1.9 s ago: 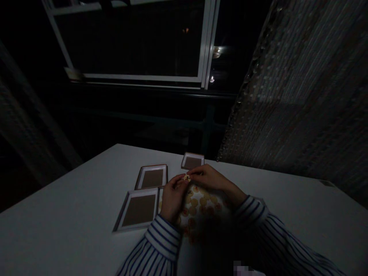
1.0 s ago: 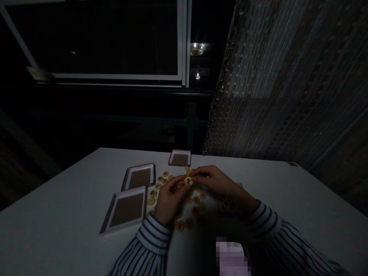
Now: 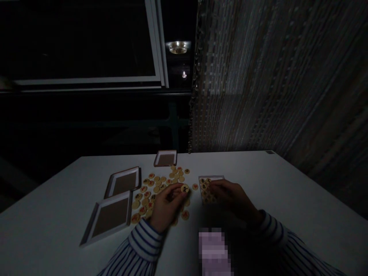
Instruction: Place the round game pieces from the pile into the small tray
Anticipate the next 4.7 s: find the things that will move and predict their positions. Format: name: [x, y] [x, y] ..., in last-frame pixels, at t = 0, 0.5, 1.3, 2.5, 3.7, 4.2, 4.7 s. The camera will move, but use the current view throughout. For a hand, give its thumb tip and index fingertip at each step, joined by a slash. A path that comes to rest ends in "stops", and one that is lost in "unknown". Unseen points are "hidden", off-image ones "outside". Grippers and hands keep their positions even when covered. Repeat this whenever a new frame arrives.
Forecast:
round wooden game piece with black character: [185, 189] [197, 180] [209, 193] stops
left hand: [186, 193]/[183, 186] [200, 183]/[195, 176] [210, 197]/[207, 191] [212, 198]/[209, 192] [212, 200]/[210, 191] [210, 195]/[208, 192] [210, 195]/[209, 191]
right hand: [212, 188]/[208, 186] [223, 185]/[218, 183] [217, 195]/[212, 191] stops

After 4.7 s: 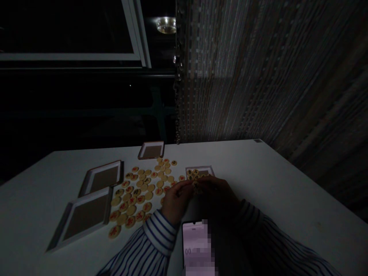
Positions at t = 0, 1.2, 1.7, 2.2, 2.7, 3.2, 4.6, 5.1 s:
round wooden game piece with black character: [195, 184] [196, 185] [208, 164] [201, 164] [204, 169] hidden hidden hidden
right hand: [200, 185]/[196, 183] [198, 191]/[194, 184] [210, 168]/[208, 162] [202, 167]/[202, 164] [204, 171]/[204, 169] [204, 170]/[206, 171] [205, 171]/[204, 172] [202, 171]/[200, 173]

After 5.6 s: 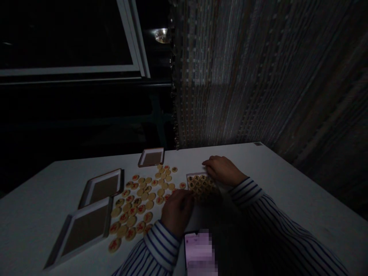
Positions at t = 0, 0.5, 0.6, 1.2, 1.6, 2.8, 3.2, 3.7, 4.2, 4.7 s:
round wooden game piece with black character: hidden hidden hidden hidden hidden [186, 179] [191, 182] [191, 185] [195, 186] [196, 185]
left hand: [191, 197]/[194, 194] [180, 181]/[181, 176] [177, 175]/[177, 169] [176, 169]/[176, 167] [176, 166]/[177, 160] [188, 181]/[185, 174] [194, 185]/[191, 178] [196, 188]/[192, 181] [201, 189]/[196, 182] [194, 183]/[194, 180]
right hand: [207, 167]/[203, 165] [212, 163]/[206, 161] [211, 164]/[206, 162] [208, 169]/[203, 167] [208, 169]/[202, 166] [206, 171]/[200, 167] [209, 172]/[204, 168] [213, 185]/[207, 182] [211, 187]/[205, 186] [211, 188]/[205, 187]

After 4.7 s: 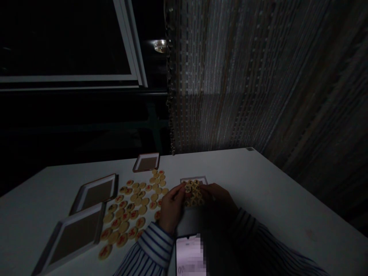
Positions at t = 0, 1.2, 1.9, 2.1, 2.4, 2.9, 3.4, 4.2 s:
round wooden game piece with black character: [188, 189] [195, 190] [196, 192] [196, 193] [196, 193] [196, 189] [202, 172] [202, 180]
left hand: [186, 187]/[187, 184] [196, 194]/[195, 192] [197, 195]/[196, 193] [198, 195]/[196, 191] [195, 193]/[194, 191] [190, 190]/[192, 189] [182, 191]/[183, 187] [180, 192]/[183, 187]
right hand: [203, 191]/[198, 191] [200, 194]/[196, 191] [199, 194]/[194, 193] [199, 194]/[194, 193] [196, 197]/[193, 194] [196, 194]/[194, 186] [203, 176]/[201, 170] [203, 182]/[203, 181]

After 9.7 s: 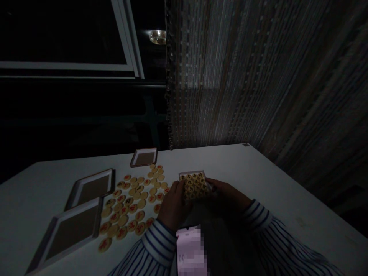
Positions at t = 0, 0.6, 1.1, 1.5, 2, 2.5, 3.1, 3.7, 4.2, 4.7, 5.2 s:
right hand: [210, 199]/[204, 179] [207, 196]/[199, 178] [208, 189]/[206, 175] [218, 178]/[213, 173] [210, 179]/[207, 178] [190, 207]/[184, 205] [188, 210]/[183, 208] [187, 210]/[185, 211] [183, 216]/[180, 215] stops

